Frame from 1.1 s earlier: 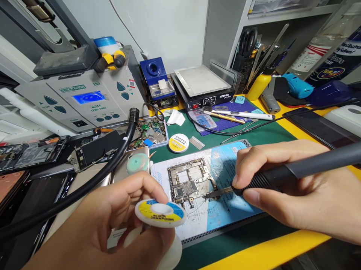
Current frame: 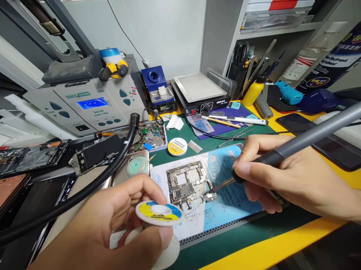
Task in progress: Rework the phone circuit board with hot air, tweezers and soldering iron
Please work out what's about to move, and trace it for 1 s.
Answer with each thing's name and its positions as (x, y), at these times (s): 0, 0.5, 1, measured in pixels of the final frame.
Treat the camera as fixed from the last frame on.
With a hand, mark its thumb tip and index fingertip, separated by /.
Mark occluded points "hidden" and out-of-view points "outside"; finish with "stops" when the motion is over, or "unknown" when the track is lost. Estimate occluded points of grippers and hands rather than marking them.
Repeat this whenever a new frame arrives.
soldering iron with dark gray handle: (279, 154) (292, 176) (281, 218)
right hand: (228, 181)/(251, 181) (233, 187)/(246, 188) (243, 204)/(254, 218)

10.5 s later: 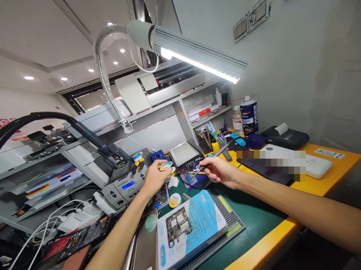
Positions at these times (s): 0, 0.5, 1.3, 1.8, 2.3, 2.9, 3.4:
yellow and blue desoldering wick spool: (166, 166) (172, 173) (173, 185) stops
soldering iron with dark gray handle: (216, 155) (217, 155) (218, 155) (217, 155) (176, 163) (139, 181) (131, 197)
left hand: (172, 164)/(168, 161) (177, 174)/(173, 169) (174, 184)/(172, 175) (153, 184)/(149, 181) (180, 168)/(174, 162) (136, 167)/(137, 170) (114, 186)/(120, 189)

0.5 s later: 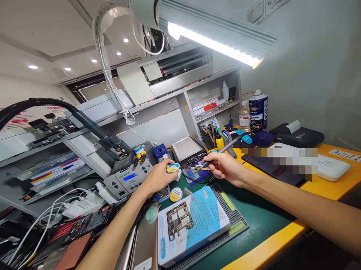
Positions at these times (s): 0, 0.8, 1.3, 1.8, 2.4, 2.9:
yellow and blue desoldering wick spool: (173, 167) (174, 179) stops
soldering iron with dark gray handle: (221, 151) (222, 151) (221, 151) (179, 158) (140, 174) (131, 189)
left hand: (178, 169)/(175, 164) (175, 178)/(173, 169) (154, 177)/(150, 174) (183, 162)/(177, 156) (137, 159)/(138, 163) (114, 177)/(120, 181)

